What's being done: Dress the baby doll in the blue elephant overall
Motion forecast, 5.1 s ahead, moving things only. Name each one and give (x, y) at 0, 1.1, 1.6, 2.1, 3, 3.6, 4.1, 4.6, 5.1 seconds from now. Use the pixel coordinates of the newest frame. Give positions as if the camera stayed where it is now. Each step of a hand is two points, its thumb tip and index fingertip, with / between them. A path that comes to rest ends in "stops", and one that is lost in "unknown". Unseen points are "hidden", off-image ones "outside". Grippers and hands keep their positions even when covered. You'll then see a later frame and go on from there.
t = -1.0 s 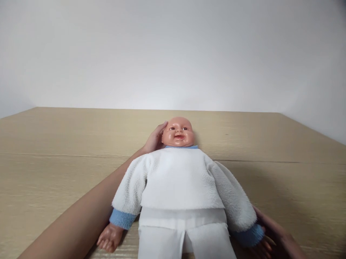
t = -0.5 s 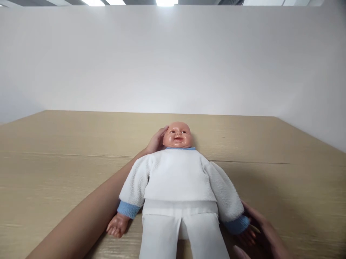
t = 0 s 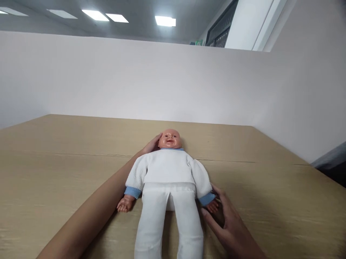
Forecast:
blue elephant overall: hidden hidden hidden hidden (237, 253) (181, 193) (179, 195) (190, 208) (183, 196)

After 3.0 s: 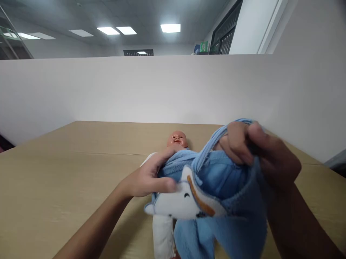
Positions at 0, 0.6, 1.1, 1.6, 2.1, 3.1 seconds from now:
blue elephant overall: (216, 198) (186, 177) (185, 181) (191, 181) (188, 178) (178, 183)
left hand: (185, 178)/(194, 161) (179, 133)/(178, 129) (166, 134)/(170, 133) (173, 187)/(185, 156) (169, 140)/(169, 144) (162, 168)/(165, 157)
right hand: (248, 123)/(249, 163) (194, 168)/(189, 161) (195, 180)/(194, 182) (200, 145)/(199, 145) (201, 141)/(190, 152) (209, 172)/(208, 168)

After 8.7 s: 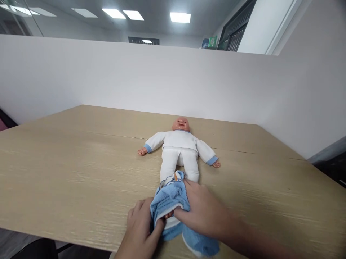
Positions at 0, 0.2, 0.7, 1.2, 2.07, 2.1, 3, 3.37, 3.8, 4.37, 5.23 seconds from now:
blue elephant overall: (176, 207) (175, 206) (177, 187) (184, 196) (188, 199) (189, 199) (192, 196) (192, 199) (191, 191) (190, 185) (202, 216)
left hand: (162, 214)/(164, 208) (163, 210)/(163, 198) (160, 187)/(162, 177) (157, 191)/(157, 175) (190, 191)/(192, 177) (189, 191)/(193, 178) (183, 200)/(193, 195) (188, 189)/(192, 191) (183, 196)/(189, 189) (186, 189)/(189, 188) (193, 213)/(198, 192)

